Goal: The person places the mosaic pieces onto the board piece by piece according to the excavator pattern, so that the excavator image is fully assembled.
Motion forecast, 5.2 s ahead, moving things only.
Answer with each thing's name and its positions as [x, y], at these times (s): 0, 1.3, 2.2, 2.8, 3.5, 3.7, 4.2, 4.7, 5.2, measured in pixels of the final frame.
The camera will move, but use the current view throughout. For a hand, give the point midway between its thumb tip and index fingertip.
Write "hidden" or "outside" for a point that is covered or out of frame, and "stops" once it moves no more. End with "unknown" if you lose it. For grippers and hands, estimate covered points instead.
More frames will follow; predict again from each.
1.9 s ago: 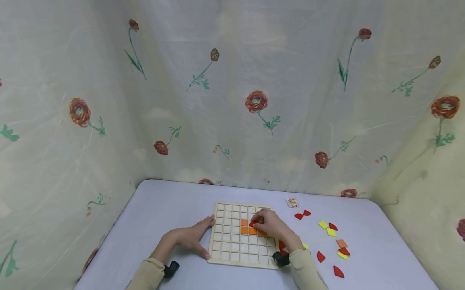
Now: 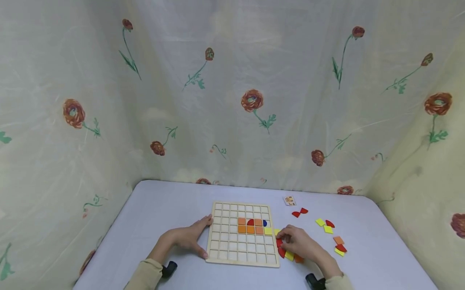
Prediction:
red quarter-circle tile: [280, 242] [245, 238] stops
yellow square tile: [278, 232] [278, 232] [278, 232] [278, 232] [277, 228] [268, 228] [252, 237] stops
right hand: [279, 236] [248, 232] [247, 230] [278, 225] [277, 223] [268, 223] [255, 232] [254, 233] [265, 229]

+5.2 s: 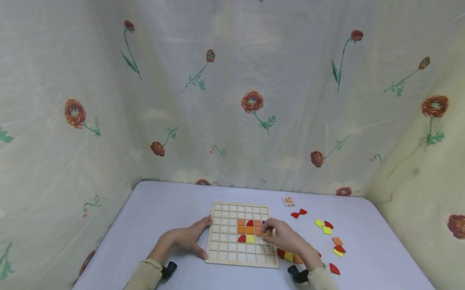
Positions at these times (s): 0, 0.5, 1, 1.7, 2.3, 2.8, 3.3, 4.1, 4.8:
yellow square tile: [288, 256] [288, 256] [288, 256] [289, 251] [263, 241] stops
right hand: [265, 229] [295, 241] [293, 241] [288, 246] [264, 236] [260, 234] [261, 232] [281, 244] [280, 242]

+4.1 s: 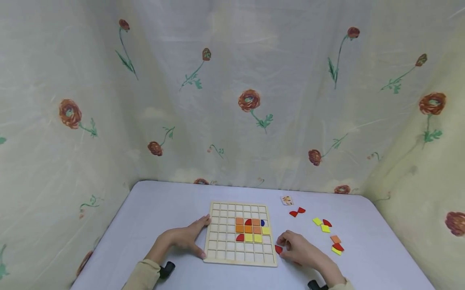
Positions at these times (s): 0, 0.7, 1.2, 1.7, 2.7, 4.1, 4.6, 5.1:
red quarter-circle tile: [279, 250] [280, 247] [281, 246] [281, 246] [267, 239] stops
right hand: [279, 243] [279, 241] [283, 240] [281, 241] [266, 234] [312, 223] [328, 216] [326, 219]

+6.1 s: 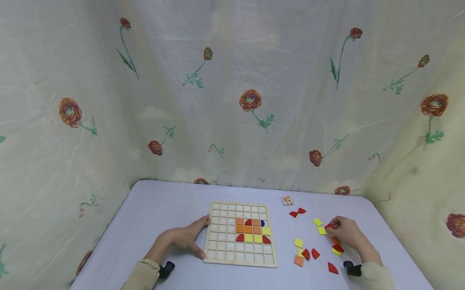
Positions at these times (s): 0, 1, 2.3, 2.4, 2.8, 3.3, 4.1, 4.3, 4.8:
red quarter-circle tile: [331, 226] [265, 247] stops
yellow square tile: [298, 242] [298, 242] [298, 242] [298, 242] [298, 243] [298, 243] [280, 238] [266, 241] [258, 247]
right hand: [326, 224] [267, 241] [269, 242] [269, 242] [272, 239] [298, 238] [280, 233] [267, 236] [259, 241]

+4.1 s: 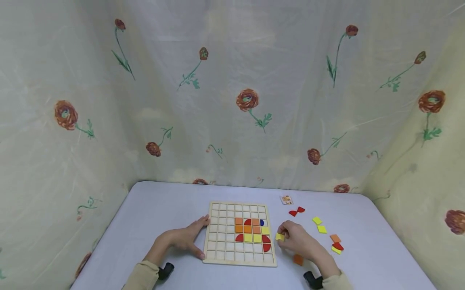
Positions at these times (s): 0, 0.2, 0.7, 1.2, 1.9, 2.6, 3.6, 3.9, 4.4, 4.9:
yellow square tile: [280, 237] [266, 240] [258, 247] stops
yellow square tile: [322, 229] [322, 229] [322, 229] [322, 229] [321, 228] [304, 227] [249, 247] stops
right hand: [279, 232] [266, 236] [259, 241] [264, 234] [320, 223] [303, 223] [251, 241] [252, 240] [290, 239] [312, 247]

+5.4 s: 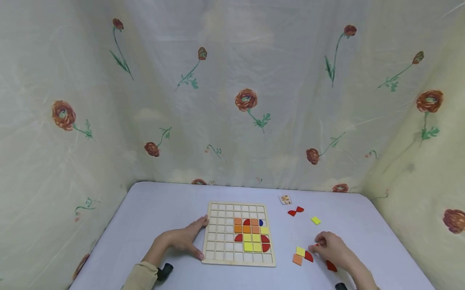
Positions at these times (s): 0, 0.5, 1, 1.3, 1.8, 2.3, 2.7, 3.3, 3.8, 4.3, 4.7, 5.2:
red quarter-circle tile: [314, 247] [313, 243] [281, 237] [248, 242] [238, 245] stops
red quarter-circle tile: [309, 256] [309, 256] [309, 256] [309, 256] [309, 256] [309, 256] [309, 253] [310, 249] [311, 246] [292, 230] [258, 214] [240, 212]
right hand: [311, 241] [310, 240] [280, 233] [250, 238] [241, 240] [254, 237] [298, 245] [307, 244] [310, 241] [292, 226] [259, 211] [243, 209]

